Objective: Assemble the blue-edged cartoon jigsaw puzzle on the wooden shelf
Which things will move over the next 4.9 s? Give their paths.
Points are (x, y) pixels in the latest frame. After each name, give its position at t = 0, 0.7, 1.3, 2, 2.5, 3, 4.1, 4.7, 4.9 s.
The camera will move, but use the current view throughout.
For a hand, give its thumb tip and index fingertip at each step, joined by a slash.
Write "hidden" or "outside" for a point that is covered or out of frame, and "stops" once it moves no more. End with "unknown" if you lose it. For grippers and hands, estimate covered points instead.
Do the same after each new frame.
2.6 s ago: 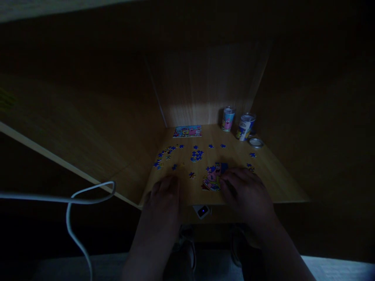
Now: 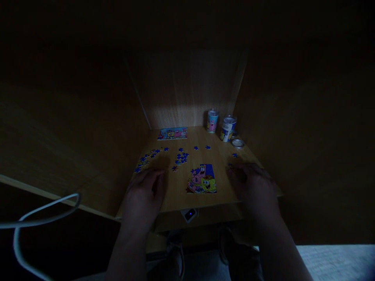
left hand: (161, 177)/(164, 174) (162, 178)/(166, 176) (170, 182)/(176, 175) (159, 176)/(150, 162) (157, 191)/(173, 171) (167, 185)/(176, 177) (171, 176)/(160, 162) (167, 170)/(164, 164) (167, 171)/(163, 163)
right hand: (232, 171)/(235, 170) (234, 171)/(236, 170) (241, 172)/(238, 169) (238, 172)/(236, 170) stops

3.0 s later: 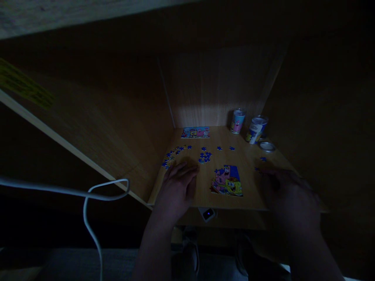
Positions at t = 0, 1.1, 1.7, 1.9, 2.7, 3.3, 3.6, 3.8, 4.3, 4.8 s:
left hand: (192, 180)/(201, 173) (196, 172)/(185, 157) (192, 166)/(188, 159) (192, 167)/(188, 159) (190, 174)/(193, 170) (197, 179)/(196, 169) (196, 177)/(193, 167) stops

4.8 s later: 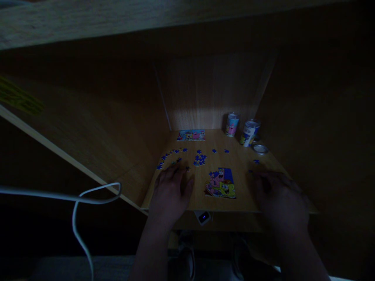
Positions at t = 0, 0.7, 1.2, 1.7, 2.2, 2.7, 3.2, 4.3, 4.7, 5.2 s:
blue puzzle piece: (214, 151) (214, 151) (214, 152) (200, 185) (197, 186) (197, 186) (197, 185) (193, 173) stops
left hand: (190, 180)/(188, 171) (213, 155)/(214, 155) (221, 153)/(218, 148) (197, 183)/(202, 184) (191, 187)/(196, 185) (192, 188)/(197, 187) (191, 187)/(195, 187) (196, 183)/(191, 170) (189, 179)/(177, 166) (191, 181)/(187, 168)

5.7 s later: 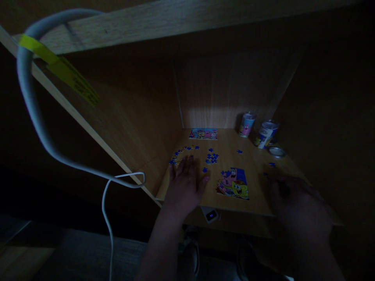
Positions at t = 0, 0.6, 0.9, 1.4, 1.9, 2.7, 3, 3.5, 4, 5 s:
brown and blue puzzle piece: (199, 165) (199, 165) (199, 165) (199, 165) (199, 165) (199, 165) (199, 165) (199, 165) (200, 170) (202, 179)
left hand: (206, 177)/(198, 162) (206, 178)/(199, 164) (205, 177)/(199, 163) (201, 172)/(198, 165) (197, 170)/(196, 176) (205, 174)/(198, 159) (203, 174)/(201, 170) (176, 172)/(182, 166) (192, 177)/(200, 183) (202, 183)/(204, 180)
right hand: (274, 182)/(275, 184) (274, 182)/(275, 184) (274, 182)/(275, 183) (275, 182)/(275, 182) (280, 181)/(278, 179) (294, 186)/(290, 176) (286, 184)/(280, 178) (283, 184)/(277, 180) stops

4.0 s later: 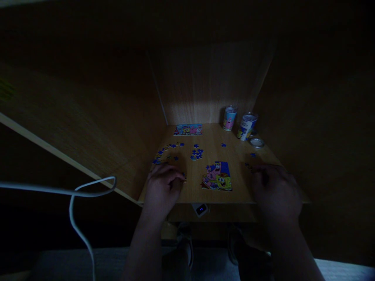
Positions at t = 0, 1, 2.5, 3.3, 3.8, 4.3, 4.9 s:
brown and blue puzzle piece: (185, 179) (187, 177) (191, 177) (200, 177) stops
blue puzzle piece: (184, 170) (184, 170) (184, 170) (184, 170) (184, 170) (184, 170) (186, 179)
left hand: (175, 177)/(184, 182) (186, 181)/(188, 177) (188, 180)/(190, 178) (197, 179)/(200, 177) (192, 179)/(203, 181) (173, 173)/(179, 170) (180, 177)/(186, 178)

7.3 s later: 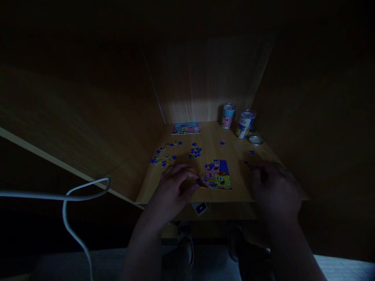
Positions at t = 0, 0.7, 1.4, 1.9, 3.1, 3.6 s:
pink and white puzzle piece: hidden hidden hidden (244, 164) (220, 167) (204, 179)
left hand: (195, 185)/(198, 180) (185, 181)/(200, 184) (187, 177)/(194, 179) (192, 180)/(201, 179) (190, 174)/(196, 172) (202, 184)/(208, 176)
right hand: (258, 169)/(255, 169) (265, 170)/(260, 164) (251, 170)/(254, 170) (248, 166)/(246, 161) (222, 169)/(221, 169) (209, 179)/(204, 179)

